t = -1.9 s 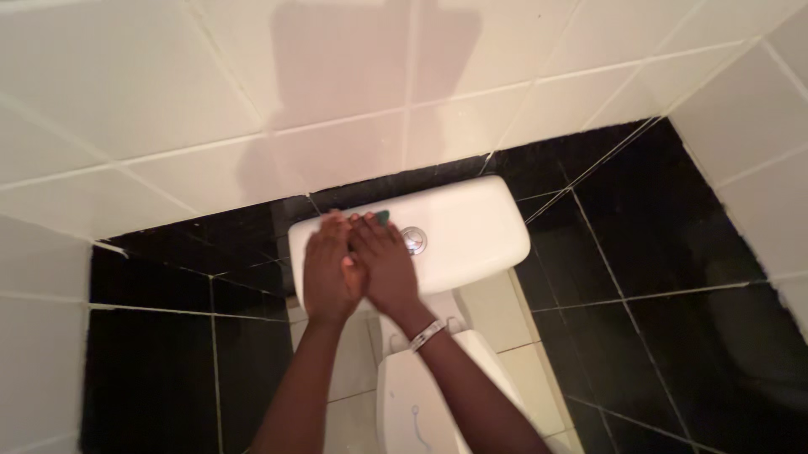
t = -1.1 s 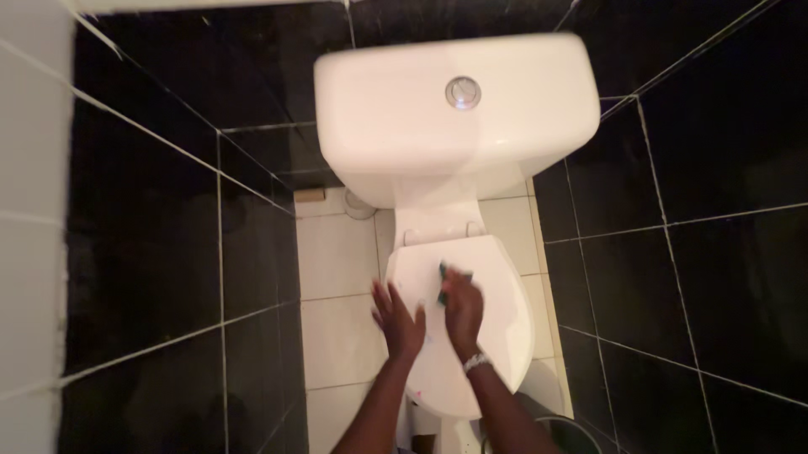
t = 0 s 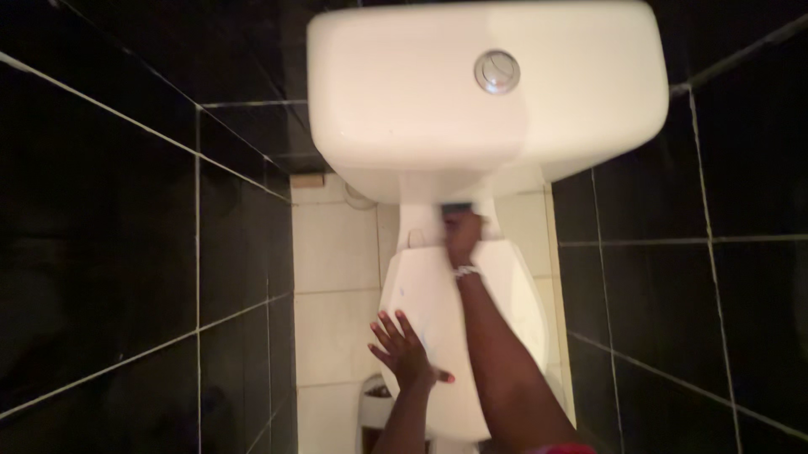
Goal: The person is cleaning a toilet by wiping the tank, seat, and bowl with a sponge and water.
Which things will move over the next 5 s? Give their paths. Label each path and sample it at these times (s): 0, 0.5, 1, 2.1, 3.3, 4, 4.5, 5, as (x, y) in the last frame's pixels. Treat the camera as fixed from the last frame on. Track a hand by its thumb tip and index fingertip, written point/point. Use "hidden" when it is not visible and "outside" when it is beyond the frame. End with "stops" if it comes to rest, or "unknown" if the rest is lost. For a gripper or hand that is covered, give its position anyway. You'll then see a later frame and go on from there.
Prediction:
green scouring sponge: (457, 216) (428, 220) (423, 211) (489, 214) (395, 244) (421, 306) (436, 305) (416, 277)
left hand: (453, 379)/(392, 314) (457, 374)/(395, 310) (459, 375)/(397, 310) (457, 377)/(397, 309) (459, 375)/(403, 307) (447, 373)/(394, 307) (439, 378)/(386, 324) (432, 350)/(371, 317)
right hand: (452, 223)/(452, 221) (418, 225)/(424, 215) (410, 231)/(422, 211) (477, 215)/(512, 209) (409, 243)/(389, 235) (412, 305)/(421, 295) (431, 296)/(445, 267) (401, 269)/(417, 237)

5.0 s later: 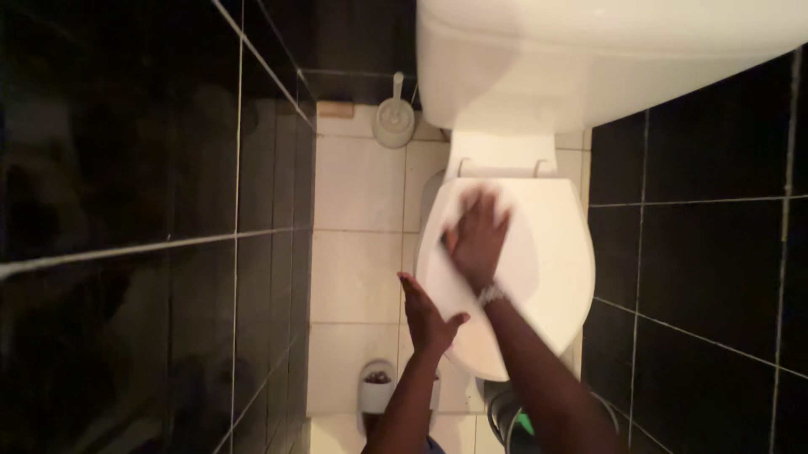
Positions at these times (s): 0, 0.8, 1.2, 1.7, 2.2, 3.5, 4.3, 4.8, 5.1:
green scouring sponge: (462, 236) (469, 314) (496, 320) (559, 333) (459, 226) (564, 331) (437, 340) (449, 345) (453, 363)
left hand: (468, 315)/(406, 276) (436, 298)/(400, 286) (416, 295)/(394, 298) (423, 289)/(400, 292) (417, 299)/(397, 300) (409, 295)/(390, 298) (399, 295)/(393, 291) (409, 283)/(398, 280) (405, 287)/(384, 275)
right hand: (447, 226)/(468, 191) (444, 318)/(457, 275) (489, 310)/(510, 277) (554, 311)/(595, 298) (455, 222)/(466, 189) (571, 314)/(607, 309) (416, 349)/(435, 314) (418, 349)/(444, 318) (416, 376)/(442, 345)

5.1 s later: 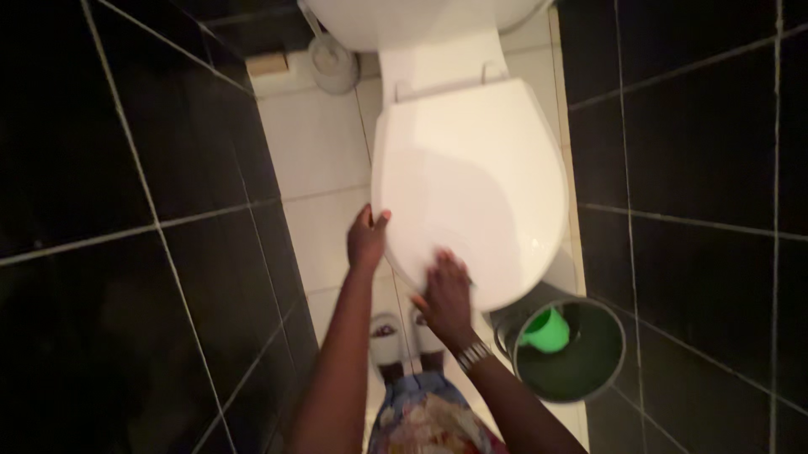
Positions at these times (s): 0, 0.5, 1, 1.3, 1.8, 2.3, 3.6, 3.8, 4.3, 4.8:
green scouring sponge: (444, 280) (415, 255) (421, 266) (412, 261) (420, 296) (423, 294) (411, 274) (435, 300) (525, 188) (501, 120)
left hand: (391, 217)/(372, 209) (388, 212)/(364, 196) (385, 206)/(363, 195) (385, 208)/(364, 198) (383, 207)/(362, 198) (382, 207)/(360, 198) (381, 213)/(362, 204) (380, 211)/(361, 203) (379, 215)/(361, 211) (369, 214)/(358, 204)
right hand: (411, 297)/(432, 266) (406, 254)/(419, 232) (417, 287)/(413, 273) (414, 285)/(409, 281) (421, 304)/(414, 296) (427, 303)/(417, 296) (417, 296)/(406, 285) (438, 311)/(434, 303) (510, 184)/(553, 171) (496, 114)/(529, 90)

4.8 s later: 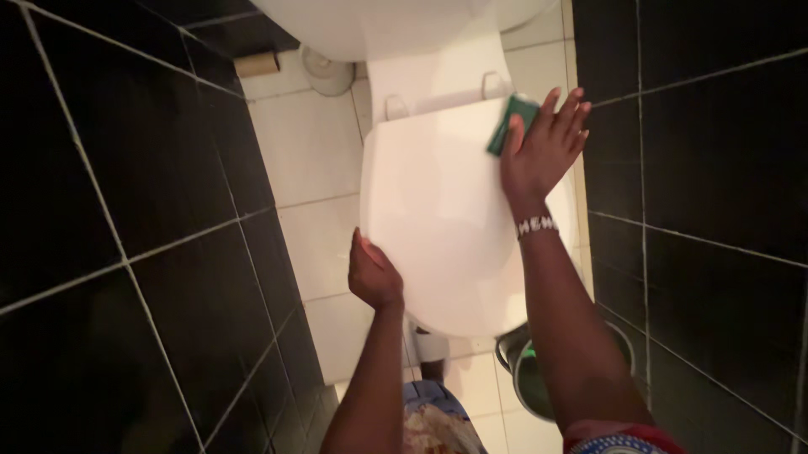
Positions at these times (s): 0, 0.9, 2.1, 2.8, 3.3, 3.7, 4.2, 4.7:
green scouring sponge: (513, 127) (444, 324) (565, 359) (664, 393) (647, 326) (627, 195) outside outside
white toilet lid: (462, 214) (462, 214) (438, 236) (497, 274) (606, 9) outside outside outside
left hand: (367, 242)/(356, 231) (364, 315)/(382, 308) (435, 366)/(406, 365) (496, 415)/(414, 422) outside unknown
right hand: (505, 121)/(543, 91) (429, 334)/(446, 292) (575, 343)/(605, 341) (715, 389)/(684, 370) (688, 342)/(668, 331) (652, 204)/(655, 191) outside outside

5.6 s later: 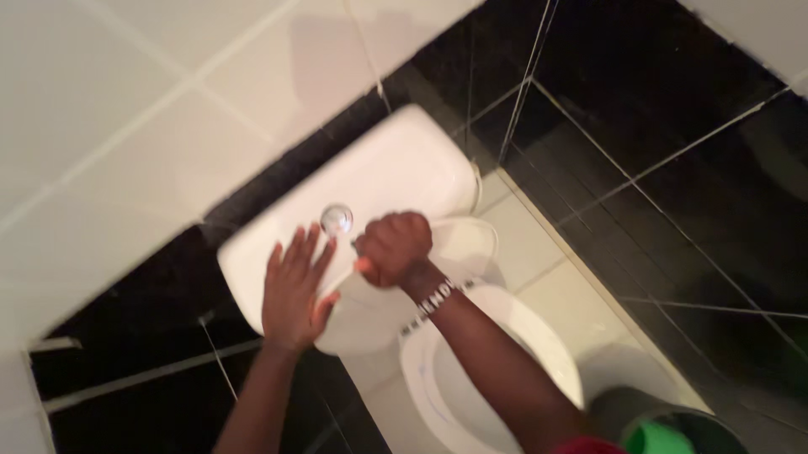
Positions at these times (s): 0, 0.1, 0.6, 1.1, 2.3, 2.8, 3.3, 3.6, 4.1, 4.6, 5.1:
green scouring sponge: (369, 245) (389, 235) (366, 246) (402, 231) (502, 237) (385, 289) (377, 321) (371, 343) (387, 341) (408, 325) (450, 301)
right hand: (356, 261)/(365, 244) (396, 239)/(394, 230) (350, 250)/(364, 251) (430, 235)/(428, 242) (514, 226)/(509, 223) (381, 298)/(406, 273) (374, 325)/(370, 326) (365, 354)/(361, 353) (393, 355)/(390, 355) (402, 332)/(408, 325) (442, 326)/(445, 326)

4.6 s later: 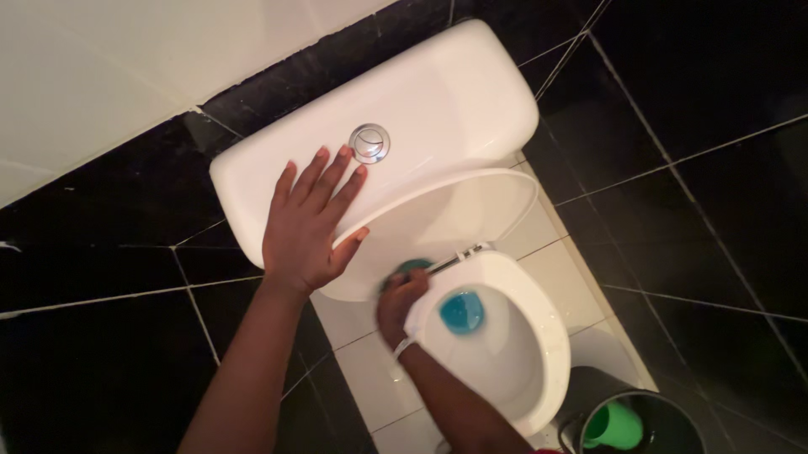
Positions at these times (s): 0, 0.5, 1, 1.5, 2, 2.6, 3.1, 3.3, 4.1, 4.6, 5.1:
green scouring sponge: (407, 272) (450, 255) (477, 250) (377, 251) (492, 235) (498, 260) (524, 285) (572, 351) (514, 289) (537, 302) (570, 398)
left hand: (369, 230)/(364, 166) (371, 233)/(364, 171) (369, 236)/(356, 174) (367, 237)/(357, 177) (373, 235)/(361, 178) (377, 244)/(363, 188) (347, 283)/(299, 239) (433, 366)/(384, 369) (454, 381)/(418, 393) (457, 382)/(420, 394) (457, 375)/(421, 386)
right hand: (400, 279)/(406, 273) (438, 279)/(441, 280) (479, 242)/(485, 240) (387, 268)/(388, 268) (492, 242)/(489, 237) (500, 267)/(500, 264) (503, 301)/(537, 262) (545, 359)/(595, 332) (501, 303)/(524, 267) (514, 315)/(548, 278) (557, 406)/(566, 374)

